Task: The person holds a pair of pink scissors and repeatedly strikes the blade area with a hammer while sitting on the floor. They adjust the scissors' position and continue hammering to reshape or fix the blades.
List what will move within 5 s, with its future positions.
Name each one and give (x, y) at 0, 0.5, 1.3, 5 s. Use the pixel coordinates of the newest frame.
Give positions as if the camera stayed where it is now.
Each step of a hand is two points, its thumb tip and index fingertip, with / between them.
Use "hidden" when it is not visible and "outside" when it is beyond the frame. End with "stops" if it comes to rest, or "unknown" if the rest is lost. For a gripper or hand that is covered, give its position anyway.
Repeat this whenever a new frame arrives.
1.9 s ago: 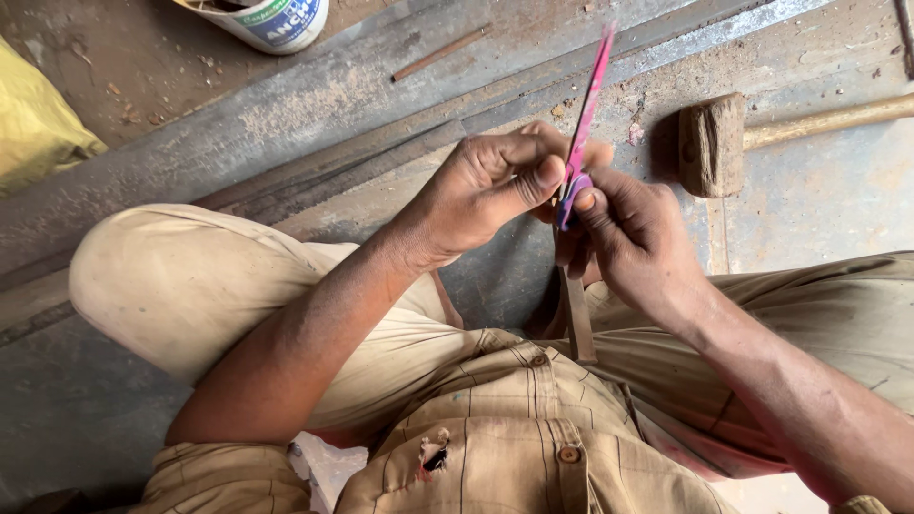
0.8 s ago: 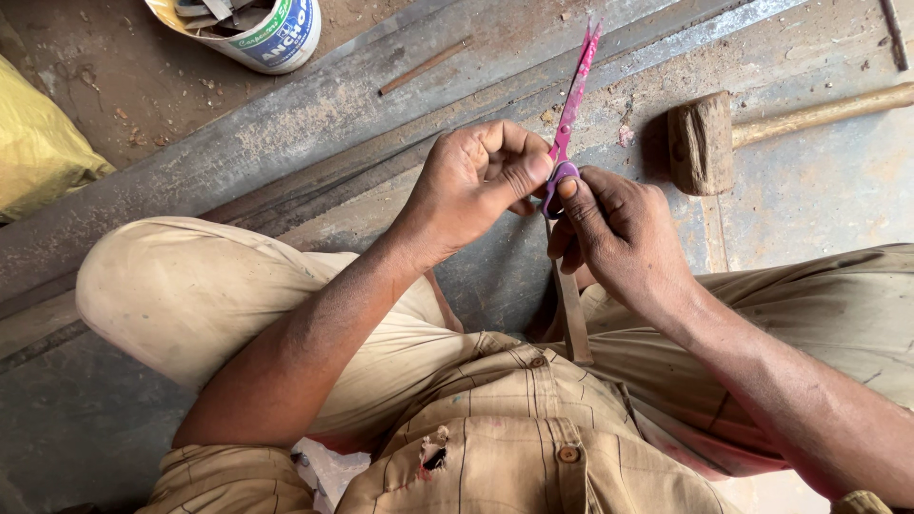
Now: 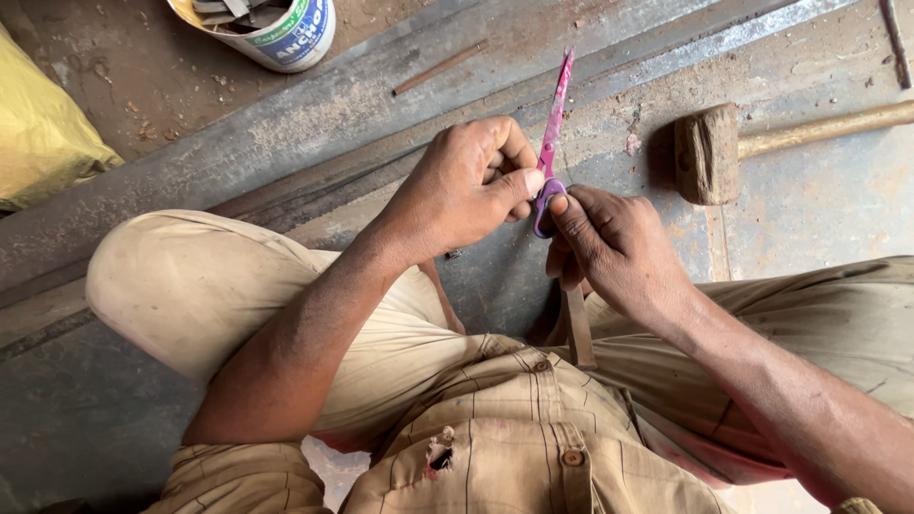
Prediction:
pink scissors with purple handle: (548, 154) (544, 157) (550, 156) (284, 58)
steel hammer with wooden handle: (574, 308) (573, 309) (573, 308) (544, 221)
left hand: (538, 177)/(528, 175) (517, 171)/(512, 169) (536, 185)/(526, 184) (235, 42)/(218, 31)
right hand: (555, 197)/(550, 237) (556, 199)/(555, 239) (555, 197)/(552, 239) (536, 239)/(544, 236)

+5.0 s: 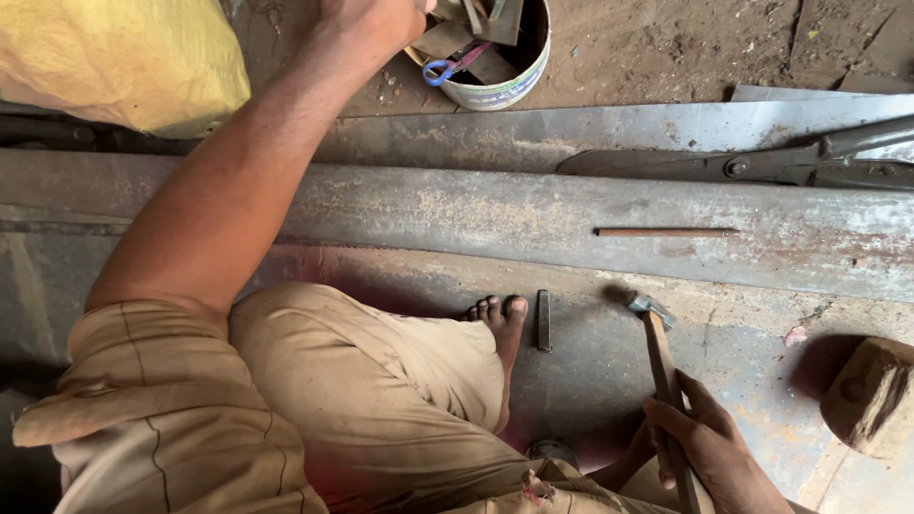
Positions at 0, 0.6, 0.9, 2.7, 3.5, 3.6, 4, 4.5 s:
pink scissors with purple handle: (457, 63) (444, 36) (453, 37) (445, 33) (468, 32) hidden hidden hidden
steel hammer with wooden handle: (663, 374) (662, 378) (661, 379) (660, 399) (645, 394) (636, 390) (637, 394) (680, 454)
left hand: (415, 28)/(402, 7) (424, 31)/(401, 5) (433, 36)/(408, 23) (421, 30)/(397, 16) (445, 48)/(421, 19) unknown
right hand: (650, 397)/(651, 382) (650, 400)/(650, 385) (650, 404)/(653, 387) (645, 416)/(642, 412) (627, 421)/(635, 402) (620, 440)/(643, 374) (620, 405)/(620, 427) outside/(646, 494)

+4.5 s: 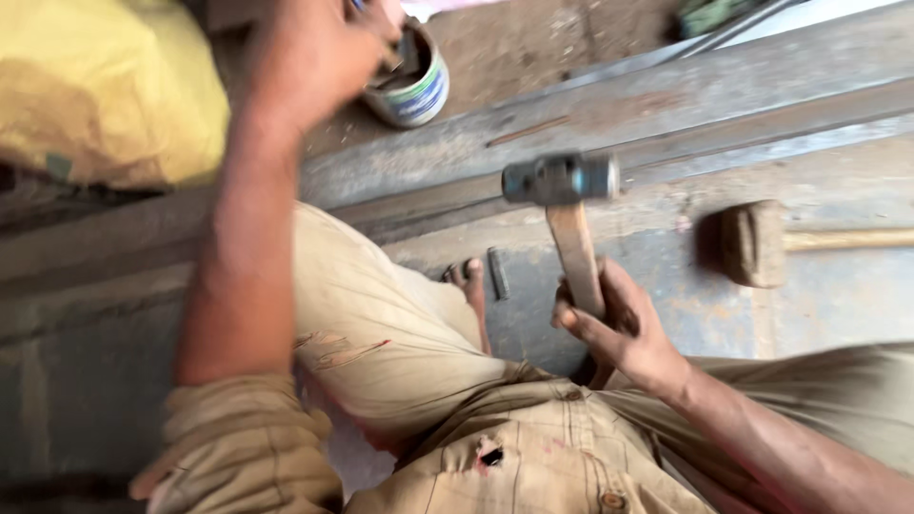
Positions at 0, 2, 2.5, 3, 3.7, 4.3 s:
steel hammer with wooden handle: (571, 236) (652, 229) (657, 238) (617, 255) (602, 281) (638, 291)
right hand: (569, 313)/(566, 285) (602, 265)/(610, 288) (605, 274)/(607, 293) (583, 288)/(592, 300) (585, 313)/(593, 314) (616, 330)/(613, 319)

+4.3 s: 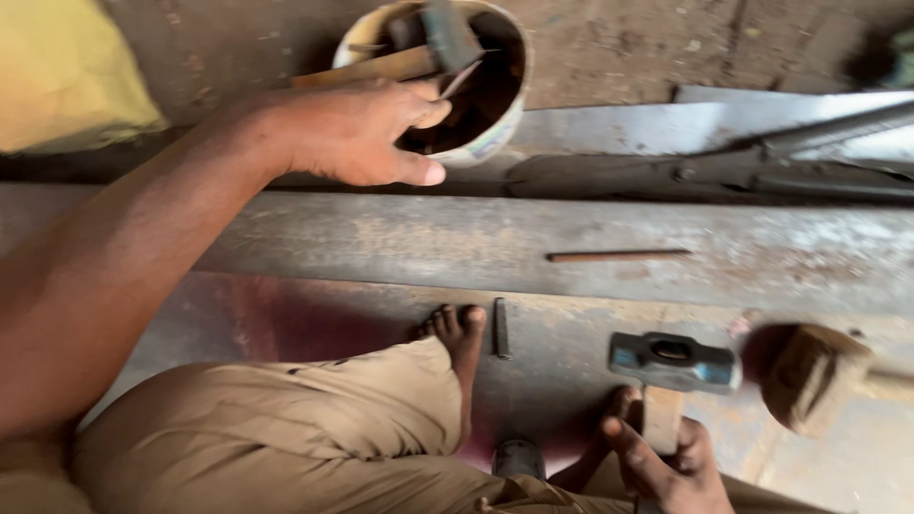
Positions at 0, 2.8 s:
steel hammer with wooden handle: (663, 403) outside
right hand: (626, 444)/(625, 424) (707, 483)/(737, 503)

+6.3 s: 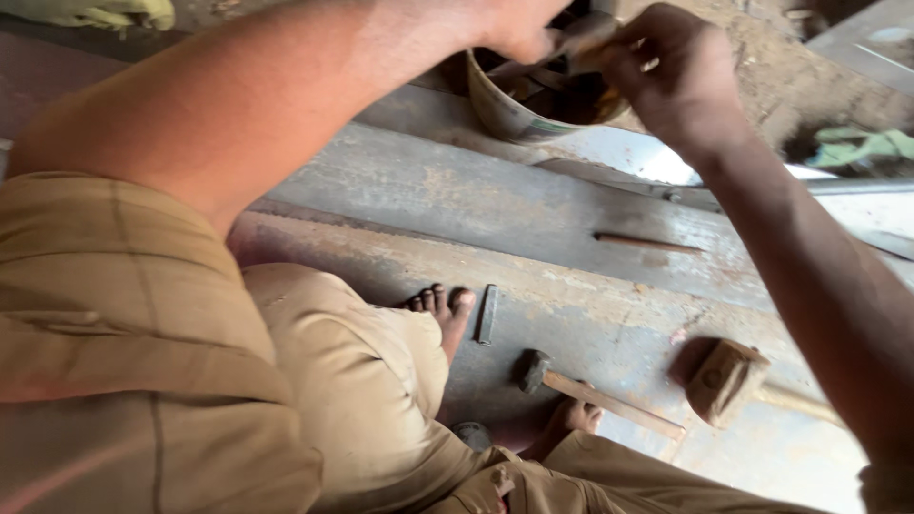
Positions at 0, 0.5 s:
small rusty metal plate: (597, 51) (733, 257)
left hand: (560, 50)/(571, 17) (543, 41)/outside
right hand: (604, 67)/(598, 55) (758, 268)/(766, 261)

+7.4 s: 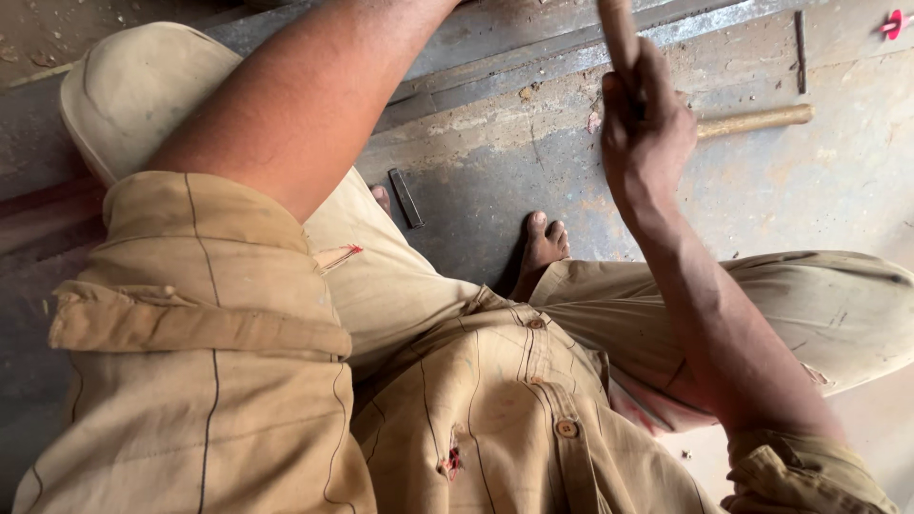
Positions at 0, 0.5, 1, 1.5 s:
steel hammer with wooden handle: (618, 31) (617, 36) (627, 181) (624, 96)
right hand: (614, 76)/(640, 43) (612, 81)/(633, 54) (621, 89)/(617, 99) (620, 83)/(623, 63)

